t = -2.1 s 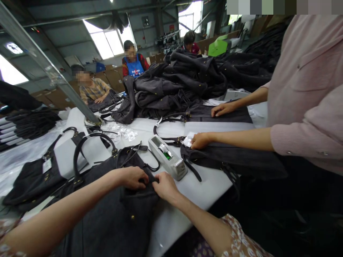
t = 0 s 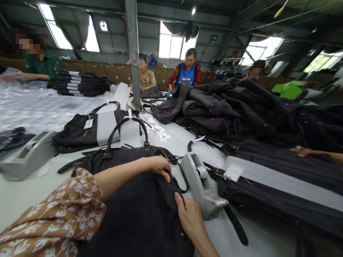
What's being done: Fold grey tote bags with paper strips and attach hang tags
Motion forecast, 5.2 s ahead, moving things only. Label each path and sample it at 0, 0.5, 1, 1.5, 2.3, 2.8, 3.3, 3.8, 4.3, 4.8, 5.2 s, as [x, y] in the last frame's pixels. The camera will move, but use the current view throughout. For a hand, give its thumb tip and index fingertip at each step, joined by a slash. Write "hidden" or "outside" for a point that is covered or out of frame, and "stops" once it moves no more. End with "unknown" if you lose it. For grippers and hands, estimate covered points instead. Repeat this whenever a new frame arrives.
dark grey tote bag: [131, 214] [122, 195] [107, 188] [91, 180] [98, 180] [91, 188] [85, 197] [82, 194] [72, 208] [66, 213] [58, 216]
left hand: [171, 182]/[165, 177] [165, 170]/[165, 158] [47, 180]/[59, 172] [63, 176]/[74, 176] [71, 160]/[78, 156] [73, 173]/[77, 171] [57, 179]/[64, 173] [54, 200]/[57, 196] [24, 227]/[27, 236] [30, 239]/[36, 236] outside

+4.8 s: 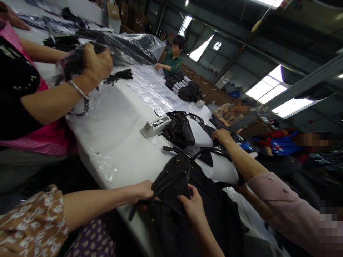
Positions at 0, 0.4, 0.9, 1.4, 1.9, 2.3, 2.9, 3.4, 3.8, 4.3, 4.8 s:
dark grey tote bag: [193, 214] [193, 214] [193, 214] [193, 205] [193, 201] [194, 194] [194, 189] [195, 189] [195, 186] stops
left hand: [160, 200]/[158, 198] [148, 183]/[152, 174] [165, 204]/[164, 200] [173, 207]/[169, 190] [172, 203]/[169, 195] [172, 185]/[170, 190] [172, 188]/[176, 186] [172, 190]/[175, 184] stops
right hand: [175, 195]/[180, 185] [175, 190]/[178, 183] [176, 185]/[175, 180] [184, 173]/[174, 170] [180, 167]/[172, 166] [187, 173]/[175, 172] [187, 169]/[175, 165] [178, 164]/[177, 162] [178, 161]/[178, 162] [181, 158]/[177, 158] [186, 168]/[177, 169]

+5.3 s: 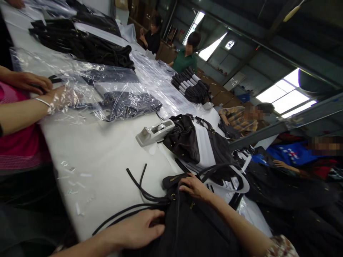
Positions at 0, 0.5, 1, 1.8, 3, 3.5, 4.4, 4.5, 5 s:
dark grey tote bag: [206, 230] [202, 239] [198, 243] [198, 234] [209, 247] [206, 245] outside outside outside
left hand: [168, 232]/[174, 218] [155, 248]/[157, 223] [142, 235]/[146, 238] [144, 235]/[158, 212] [185, 181]/[184, 177] [182, 175]/[180, 178] [184, 175]/[176, 175] [185, 175]/[177, 176] outside/[155, 230]
right hand: [178, 186]/[178, 186] [176, 184]/[180, 189] [175, 181]/[178, 187] [174, 171]/[176, 182] [195, 169]/[187, 165] [189, 190]/[189, 177] [165, 218]/[164, 200] [161, 242]/[160, 216] [163, 222]/[156, 218]

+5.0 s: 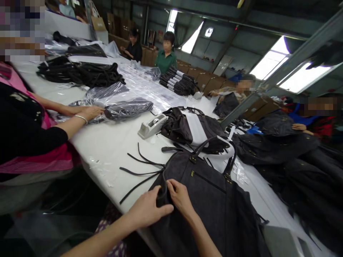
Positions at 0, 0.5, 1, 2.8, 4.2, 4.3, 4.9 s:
dark grey tote bag: [204, 207] [198, 202] [196, 205] [220, 224] [211, 223] [208, 215] [219, 222]
left hand: [169, 196]/[164, 187] [155, 204]/[152, 204] [157, 193]/[152, 201] [167, 207]/[170, 199] [190, 223]/[186, 217] [186, 225]/[183, 214] [168, 204]/[171, 199]
right hand: [168, 179]/[164, 182] [162, 171]/[163, 162] [161, 172]/[164, 162] outside outside outside outside/[221, 252]

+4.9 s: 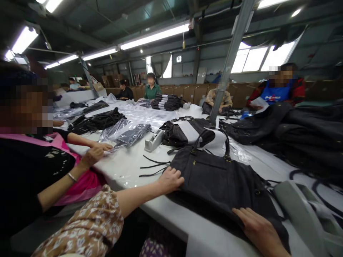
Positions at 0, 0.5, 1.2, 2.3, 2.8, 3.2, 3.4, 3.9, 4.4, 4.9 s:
dark grey tote bag: [217, 187] [210, 187] [209, 188] [209, 189] [206, 187] [207, 188] [206, 187] [205, 188] [206, 188] [203, 186]
left hand: [177, 186]/[178, 182] [168, 182]/[168, 167] [169, 187]/[167, 177] [167, 191]/[178, 188] [198, 206]/[213, 204] [189, 196]/[209, 198] [189, 199]/[209, 203] [214, 227]/[224, 214] [237, 242]/[254, 233] [236, 238]/[254, 228]
right hand: [243, 220]/[230, 212] [234, 215]/[234, 217] [235, 216]/[238, 214] [243, 226]/[238, 220] [265, 243]/[254, 228] [278, 236]/[278, 231] [284, 239]/[283, 244] outside/[276, 249] [258, 213]/[283, 208] [258, 204]/[252, 203]

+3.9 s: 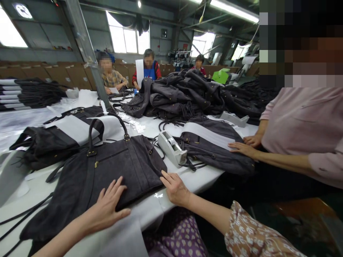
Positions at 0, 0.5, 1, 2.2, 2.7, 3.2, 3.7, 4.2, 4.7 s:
dark grey tote bag: [105, 182] [104, 182] [102, 181] [120, 163] [121, 165] [122, 164] [116, 169] [108, 173] [105, 178]
left hand: [125, 207]/[130, 186] [143, 197]/[149, 180] [141, 196]/[146, 180] [148, 149]/[143, 147] [144, 149]/[142, 147] [151, 156]/[154, 152] [153, 157]/[155, 153] [152, 158]/[153, 154] [153, 163]/[154, 154]
right hand: [167, 186]/[160, 178] [146, 166]/[158, 150] [148, 157]/[146, 159] [140, 150]/[138, 145] [151, 148]/[145, 150] [157, 158]/[149, 166] [155, 181]/[154, 179] [160, 180]/[159, 156] [159, 172]/[156, 172]

